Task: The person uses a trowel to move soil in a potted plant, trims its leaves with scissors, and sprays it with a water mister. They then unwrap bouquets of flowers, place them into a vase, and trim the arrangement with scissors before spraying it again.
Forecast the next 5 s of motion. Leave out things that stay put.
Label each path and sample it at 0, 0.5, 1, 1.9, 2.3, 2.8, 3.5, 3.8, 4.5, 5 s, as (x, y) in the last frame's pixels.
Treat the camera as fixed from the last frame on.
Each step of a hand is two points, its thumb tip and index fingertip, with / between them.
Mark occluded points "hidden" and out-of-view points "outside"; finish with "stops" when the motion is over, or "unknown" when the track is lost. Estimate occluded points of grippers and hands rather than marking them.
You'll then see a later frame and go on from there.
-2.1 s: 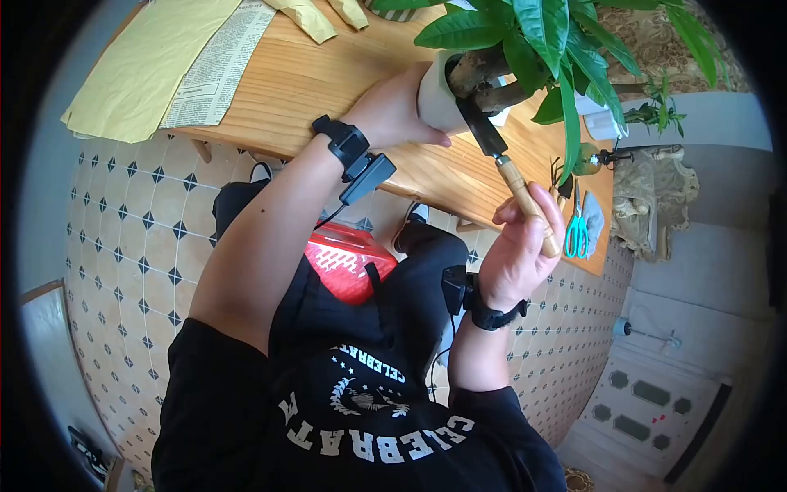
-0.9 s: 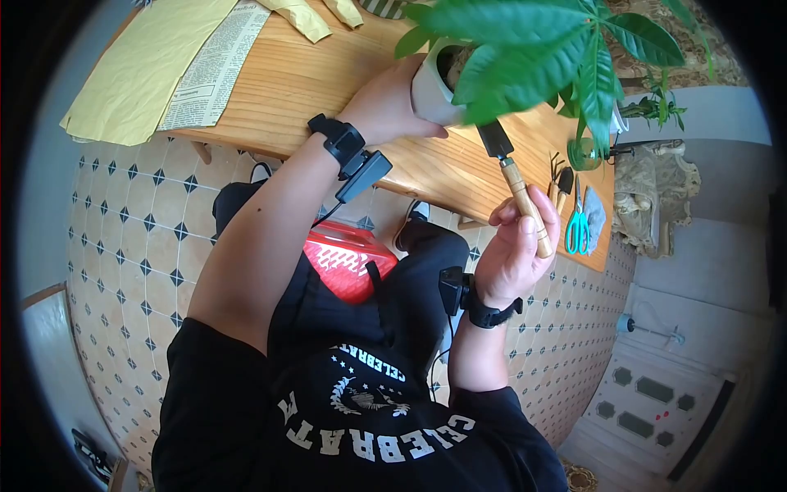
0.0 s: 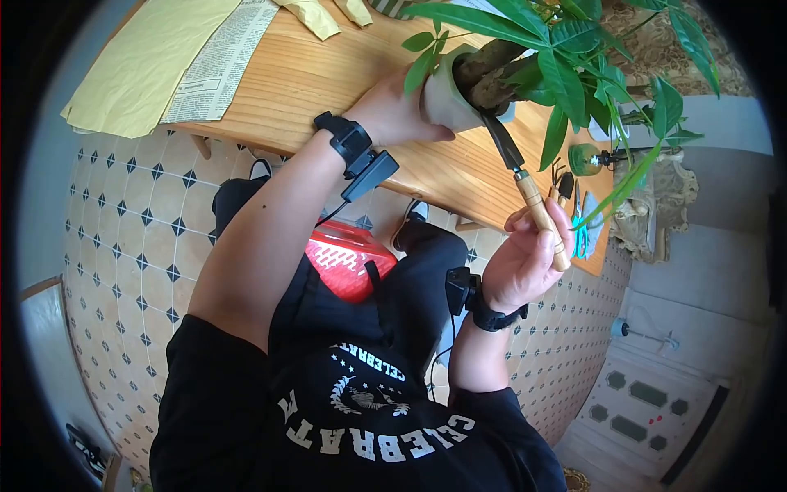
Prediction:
leafy money tree in white pot: (482, 74) (481, 72) (449, 70) (442, 51) (436, 43) (446, 67) (460, 67) (459, 70) (458, 72) (466, 74)
wide black trowel with wooden handle: (525, 184) (502, 172) (548, 207) (546, 183) (545, 179) (539, 175) (535, 177) (587, 208) (579, 210) (594, 203)
left hand: (448, 133)/(442, 69) (449, 138)/(453, 78) (442, 135)/(433, 93) (434, 122)/(424, 98) (428, 119)/(415, 90) (442, 128)/(430, 97) (453, 132)/(434, 89) (451, 131)/(433, 86) (456, 132)/(440, 90) (457, 133)/(444, 87)
right hand: (545, 235)/(553, 207) (509, 219)/(520, 192) (545, 226)/(551, 211) (533, 206)/(547, 196) (532, 203)/(547, 191) (529, 200)/(541, 190) (530, 201)/(536, 192) (579, 224)/(583, 219) (563, 223)/(567, 225) (587, 213)/(590, 221)

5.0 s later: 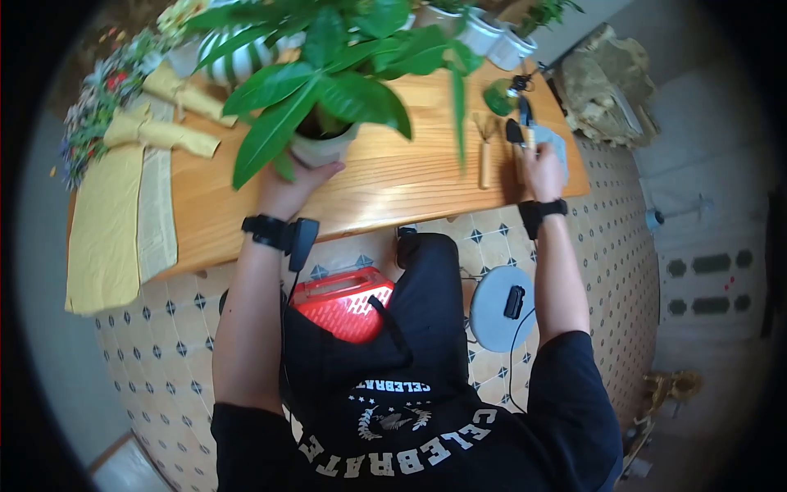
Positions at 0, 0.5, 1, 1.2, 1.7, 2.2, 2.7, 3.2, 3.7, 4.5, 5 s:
leafy money tree in white pot: (318, 113) (334, 99) (331, 104) (331, 105) (329, 104) stops
wide black trowel with wooden handle: (529, 133) (431, 139) (408, 151) (401, 165) (379, 177) (364, 182) (388, 178) (389, 181) (384, 188) (381, 186) (374, 185)
left hand: (341, 167)/(312, 134) (336, 165)/(300, 129) (335, 162)/(304, 128) (335, 161)/(304, 128) (339, 169)/(303, 121) (338, 166)/(303, 123) (338, 167)/(304, 125) (337, 166)/(307, 125) (338, 166)/(311, 132) (338, 166)/(308, 127) (335, 166)/(303, 121)
right hand: (527, 147)/(537, 152) (466, 171)/(462, 157) (471, 185)/(450, 161) (443, 200)/(437, 168) (423, 212)/(413, 191) (405, 222)/(403, 193) (440, 213)/(434, 202) (429, 215)/(436, 183) (403, 234)/(394, 234) (414, 229)/(409, 221) (408, 223)/(400, 224)

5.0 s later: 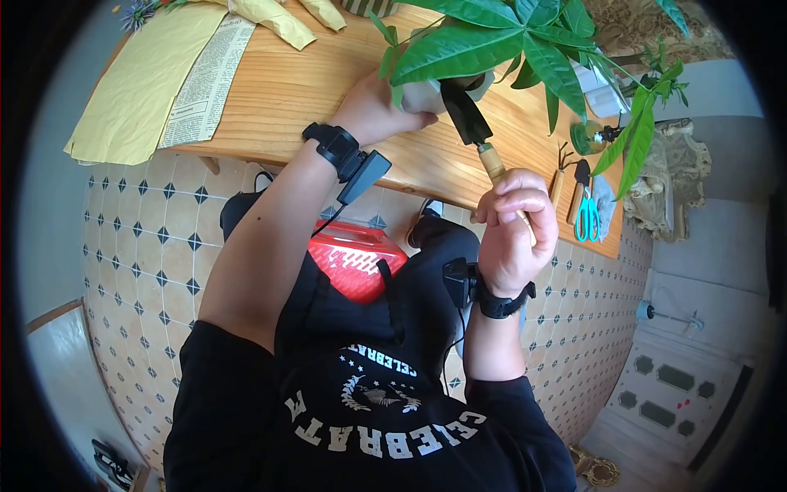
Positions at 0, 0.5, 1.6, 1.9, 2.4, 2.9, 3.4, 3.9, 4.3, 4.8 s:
leafy money tree in white pot: (454, 60) (459, 60) (455, 58) (455, 58) (454, 57) (450, 58) (451, 57) (438, 54) (420, 44) (418, 49)
wide black trowel with wooden handle: (489, 157) (495, 157) (487, 139) (497, 147) (499, 147) (520, 148) (504, 144) (499, 154) (536, 168) (581, 111)
left hand: (436, 120)/(423, 60) (435, 123)/(422, 66) (435, 121)/(421, 63) (434, 121)/(420, 63) (435, 122)/(418, 62) (428, 112)/(406, 51) (433, 117)/(405, 45) (441, 113)/(419, 67) (431, 114)/(410, 79) (427, 117)/(403, 65)
right hand: (503, 209)/(499, 207) (515, 207)/(508, 205) (505, 181)/(508, 163) (523, 192)/(522, 168) (521, 188)/(518, 178) (555, 194)/(552, 177) (509, 189)/(504, 184) (484, 204)/(482, 191) (530, 199)/(550, 171) (611, 126)/(611, 105)

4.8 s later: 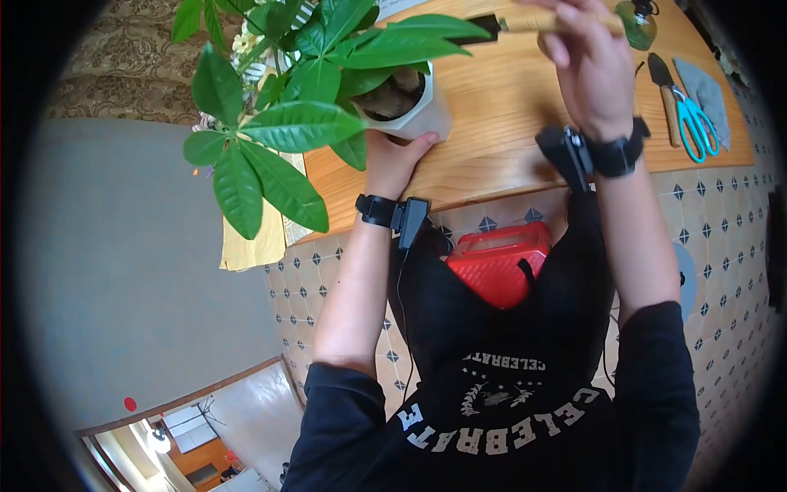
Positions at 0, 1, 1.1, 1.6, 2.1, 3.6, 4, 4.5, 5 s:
leafy money tree in white pot: (387, 89) (400, 86) (404, 82) stops
wide black trowel with wooden handle: (521, 25) (478, 99) (487, 106) (468, 144) (468, 153) (464, 147) (475, 147) (463, 152) (472, 148)
left hand: (437, 135)/(395, 105) (430, 133)/(381, 99) (428, 134)/(380, 99) (431, 137)/(383, 100) (433, 138)/(382, 98) (431, 141)/(397, 106) (435, 138)/(386, 102) (435, 140)/(393, 106) (430, 140)/(398, 109)
right hand: (565, 6)/outside (509, 113)/(497, 88) (508, 123)/(499, 91) (489, 178)/(494, 139) (488, 193)/(495, 150) (486, 184)/(490, 150) (495, 187)/(500, 149) (481, 197)/(488, 160) (488, 193)/(495, 155)

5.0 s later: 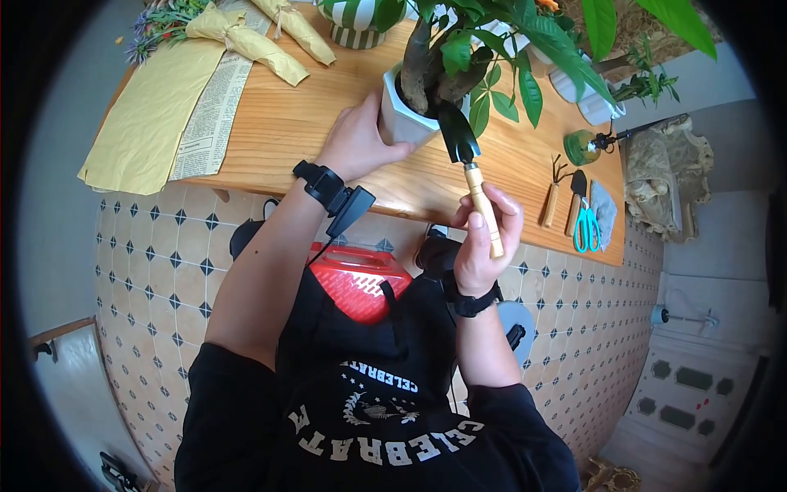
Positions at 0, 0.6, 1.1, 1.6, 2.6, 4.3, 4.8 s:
leafy money tree in white pot: (428, 86) (426, 86) (425, 86) (415, 87) (413, 82) hidden (412, 82)
wide black trowel with wooden handle: (473, 176) (472, 173) (519, 190) (602, 239) (588, 204) (596, 201) (596, 201)
right hand: (470, 216)/(487, 190) (452, 214)/(469, 189) (485, 231)/(504, 209) (606, 268)/(601, 252) (565, 223)/(579, 212) (599, 236)/(604, 231) (589, 233)/(604, 215)

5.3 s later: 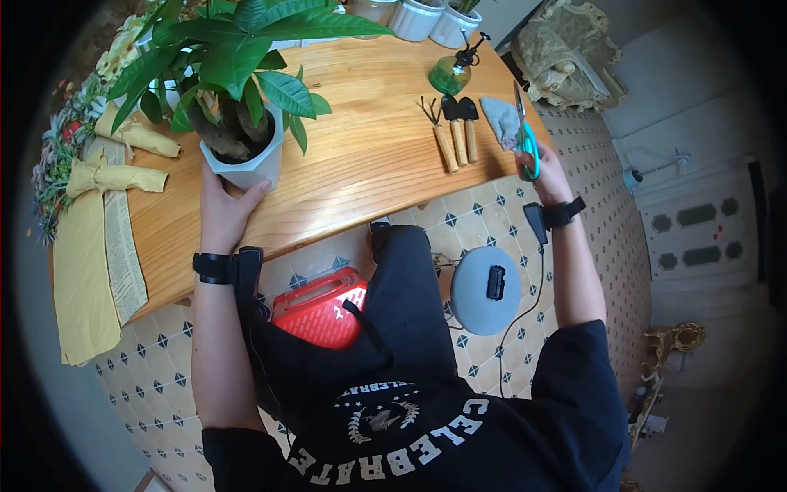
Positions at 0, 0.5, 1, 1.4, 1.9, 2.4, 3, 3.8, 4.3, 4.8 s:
leafy money tree in white pot: (239, 130) (239, 131) (240, 133) (243, 127) (234, 120) (223, 117) stops
turquoise-handled scissors: (525, 135) (441, 117) (437, 115) (457, 110) (385, 55) (374, 51) stops
right hand: (515, 152)/(516, 142) (431, 141)/(436, 110) (448, 138)/(453, 109) (461, 130)/(471, 106) (368, 68)/(380, 50) (365, 54)/(362, 44) stops

